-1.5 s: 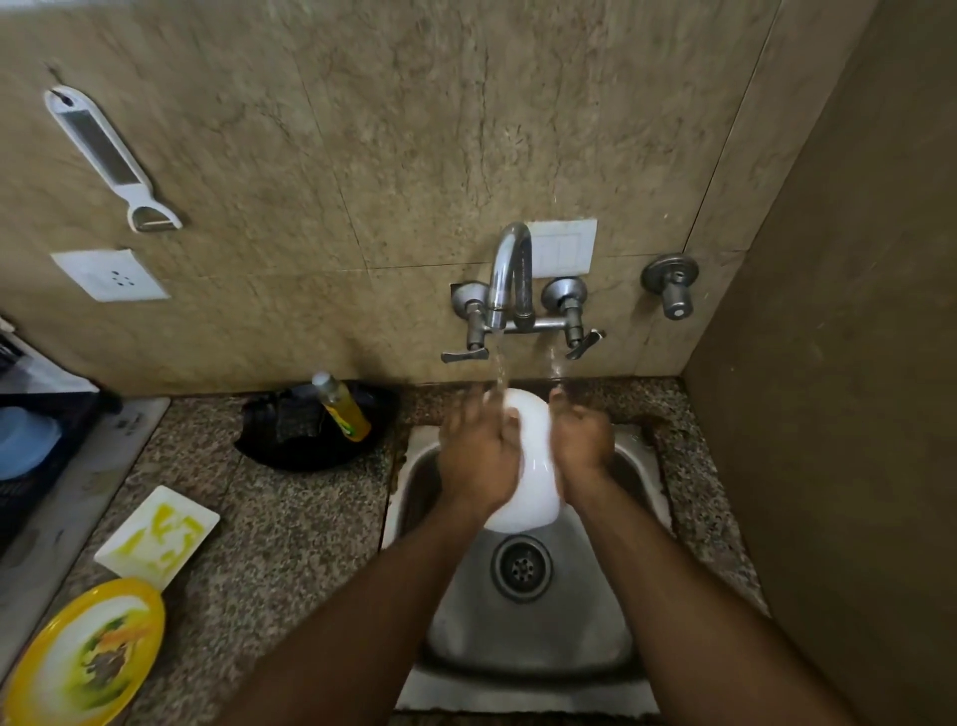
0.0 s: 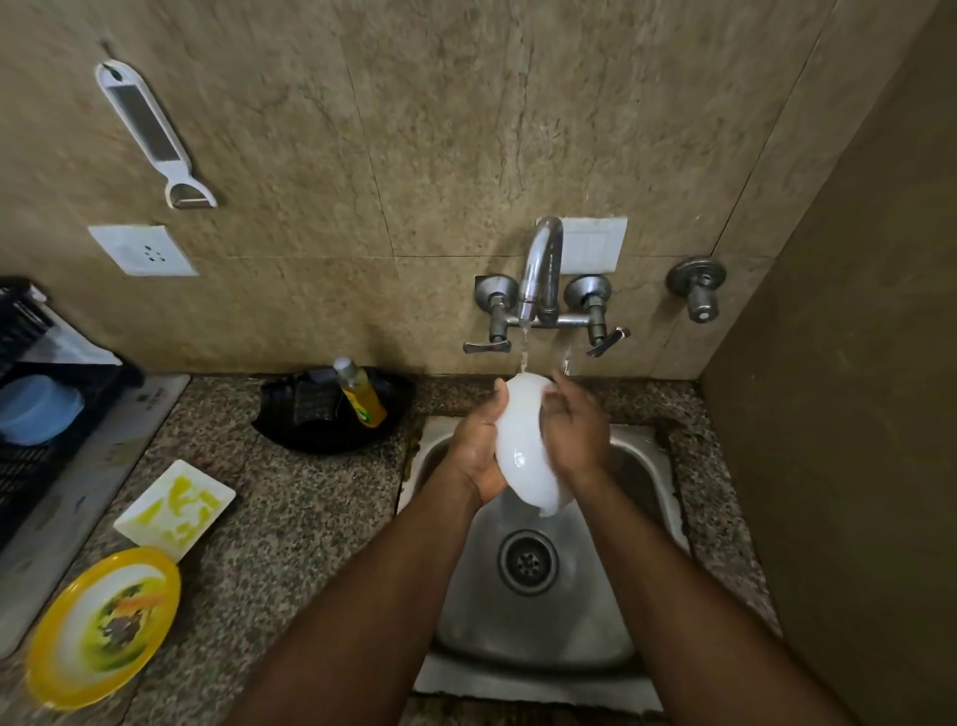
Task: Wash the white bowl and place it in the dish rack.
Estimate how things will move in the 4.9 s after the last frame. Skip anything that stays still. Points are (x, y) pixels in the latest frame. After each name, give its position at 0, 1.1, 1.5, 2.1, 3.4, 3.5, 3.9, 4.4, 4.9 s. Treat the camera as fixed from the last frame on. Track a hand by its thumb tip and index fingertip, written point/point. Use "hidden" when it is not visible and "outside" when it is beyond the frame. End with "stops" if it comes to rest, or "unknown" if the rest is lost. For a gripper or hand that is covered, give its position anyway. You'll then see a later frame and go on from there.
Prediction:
white scalloped bowl: (528, 443) (520, 433) (516, 431) (529, 453) (518, 427) (523, 429) (528, 445) (546, 444) (547, 402)
left hand: (506, 382)/(541, 398) (500, 369)/(530, 388) (506, 366)/(524, 385) (522, 403)/(536, 412) (505, 378)/(509, 376) (509, 374)/(515, 374) (521, 377)/(507, 372) (554, 369)/(541, 369) (488, 412)/(502, 419)
right hand: (545, 386)/(553, 373) (507, 375)/(549, 363) (508, 366)/(538, 358) (545, 373)/(540, 403) (503, 354)/(521, 361) (514, 343)/(526, 368) (560, 373)/(559, 390) (572, 373)/(571, 394) (611, 388)/(591, 380)

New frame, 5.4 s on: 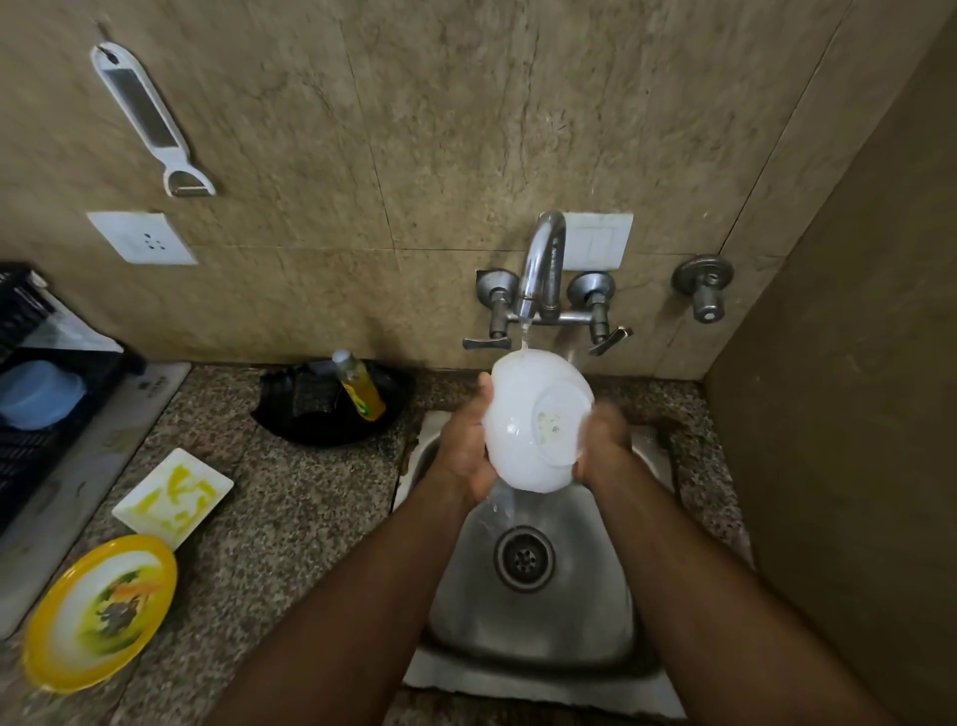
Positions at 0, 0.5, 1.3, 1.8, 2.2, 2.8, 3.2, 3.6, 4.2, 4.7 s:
white scalloped bowl: (537, 421) (523, 399) (527, 440) (539, 429) (530, 431) (521, 415) (515, 426) (542, 438) (524, 430) (513, 438)
left hand: (488, 377)/(523, 389) (480, 379)/(503, 379) (471, 397)/(480, 412) (484, 390)/(521, 430) (486, 426)/(502, 415) (484, 442)/(492, 393) (474, 400)/(475, 404) (472, 404)/(513, 418) (496, 422)/(490, 384) (482, 434)/(483, 389)
right hand: (587, 399)/(564, 408) (490, 405)/(486, 364) (546, 410)/(551, 417) (528, 437)/(566, 373) (546, 494)/(529, 472) (513, 440)/(534, 392) (482, 474)/(470, 446) (488, 459)/(490, 413) (584, 408)/(587, 420) (600, 329)/(604, 344)

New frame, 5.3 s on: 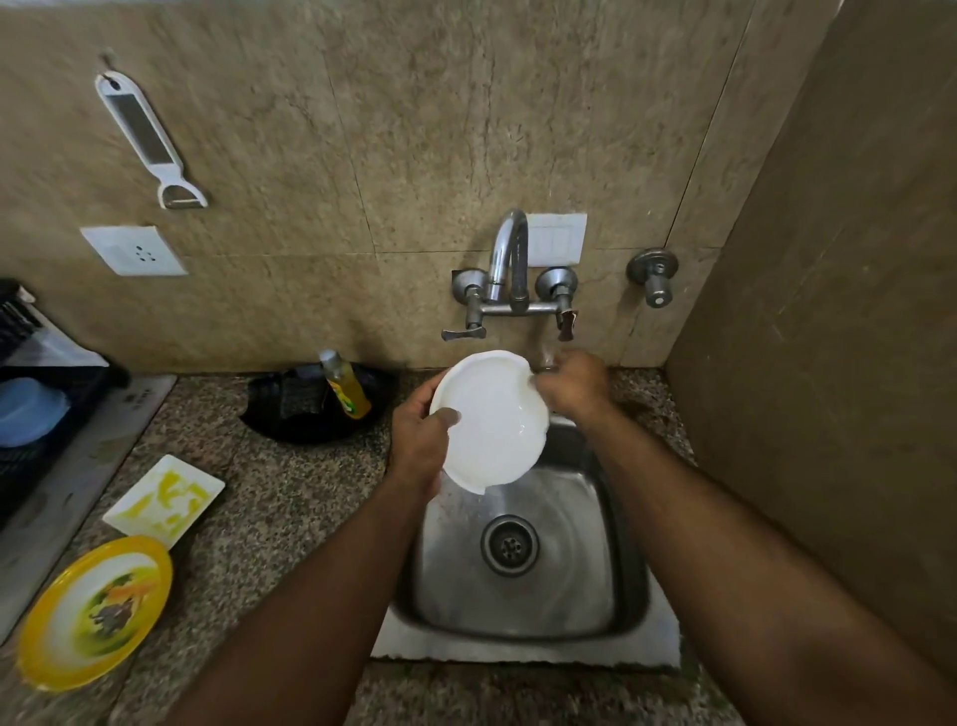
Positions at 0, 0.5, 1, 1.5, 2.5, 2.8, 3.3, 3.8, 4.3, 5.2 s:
white scalloped bowl: (489, 421) (499, 410) (511, 377) (512, 371) (503, 433) (429, 418) (308, 444) (116, 427) outside outside
left hand: (459, 418)/(456, 378) (453, 400)/(452, 389) (457, 360)/(456, 337) (452, 353)/(454, 330) (456, 422)/(449, 411) (361, 410)/(367, 394) (226, 472)/(220, 429) outside outside outside
right hand: (532, 379)/(540, 375) (549, 392)/(545, 383) (568, 362)/(564, 347) (571, 356)/(566, 332) (553, 417)/(556, 414) (488, 421)/(476, 446) (323, 431)/(317, 429) (93, 414)/(115, 403) outside outside

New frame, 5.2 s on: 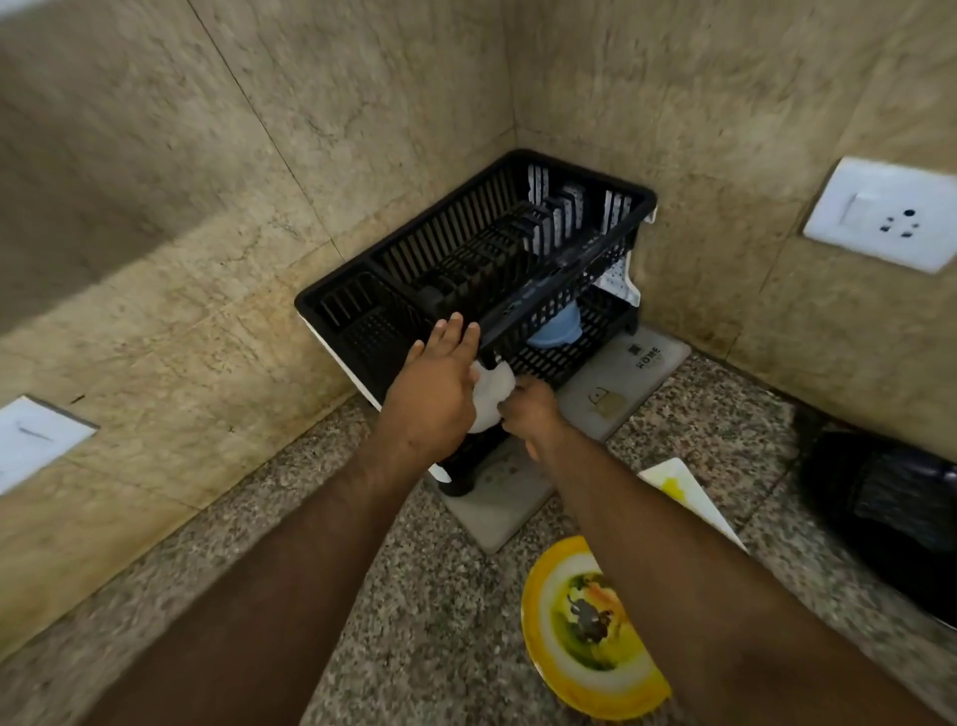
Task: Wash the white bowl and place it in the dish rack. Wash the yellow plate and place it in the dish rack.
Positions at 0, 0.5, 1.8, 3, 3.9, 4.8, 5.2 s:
white scalloped bowl: (486, 395) (478, 377) stops
yellow-rimmed picture plate: (595, 626) (603, 624) outside outside outside outside outside
left hand: (472, 366)/(470, 319) (563, 602)/(525, 577) outside outside unknown
right hand: (501, 406)/(502, 393) (662, 608)/(676, 602) unknown

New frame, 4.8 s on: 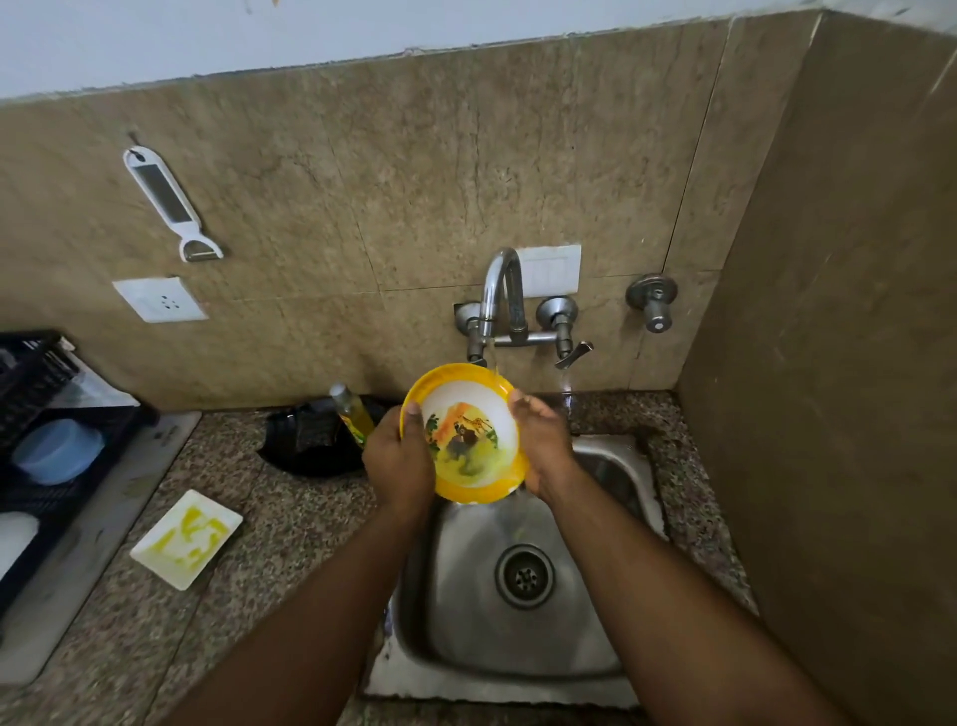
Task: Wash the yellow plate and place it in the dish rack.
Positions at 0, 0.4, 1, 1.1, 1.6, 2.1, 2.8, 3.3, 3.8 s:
yellow-rimmed picture plate: (465, 433) (475, 455) (483, 458) (478, 468) (491, 476) (536, 444) (541, 416) (513, 412) (475, 407)
left hand: (410, 404)/(425, 422) (445, 386)/(447, 413) (450, 432)/(434, 451) (436, 416)/(421, 449) (473, 400)/(448, 443) (509, 391)/(517, 391) (491, 411)/(502, 417) (504, 457)/(489, 417) (471, 453)/(439, 406)
right hand: (506, 400)/(499, 400) (501, 405)/(493, 404) (511, 407)/(508, 417) (503, 419)/(499, 413) (508, 412)/(510, 429) (581, 395)/(576, 392) (595, 388)/(592, 379) (546, 422)/(561, 404) (517, 438)/(504, 435)

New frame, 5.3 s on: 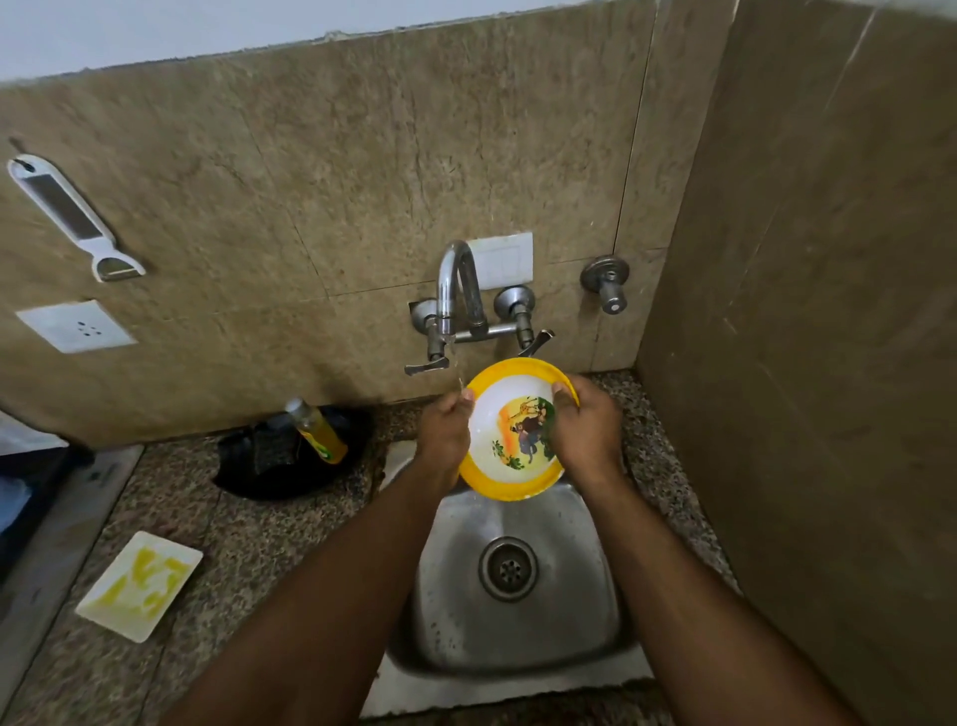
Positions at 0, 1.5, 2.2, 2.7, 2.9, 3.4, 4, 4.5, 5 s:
yellow-rimmed picture plate: (517, 428) (481, 449) (492, 465) (493, 450) (511, 450) (521, 456) (526, 434) (469, 419) (508, 431)
left hand: (470, 395)/(482, 401) (431, 419)/(432, 421) (437, 445)/(453, 447) (481, 463)/(471, 457) (495, 481)/(490, 454) (539, 486)/(530, 449) (542, 490)/(530, 474) (449, 442)/(445, 418) (458, 445)/(460, 432)
right hand: (560, 384)/(552, 384) (476, 483)/(493, 456) (452, 498)/(444, 470) (528, 479)/(516, 454) (546, 448)/(554, 399) (555, 445)/(558, 412) (556, 436)/(564, 405) (495, 431)/(504, 413) (545, 419)/(539, 408)

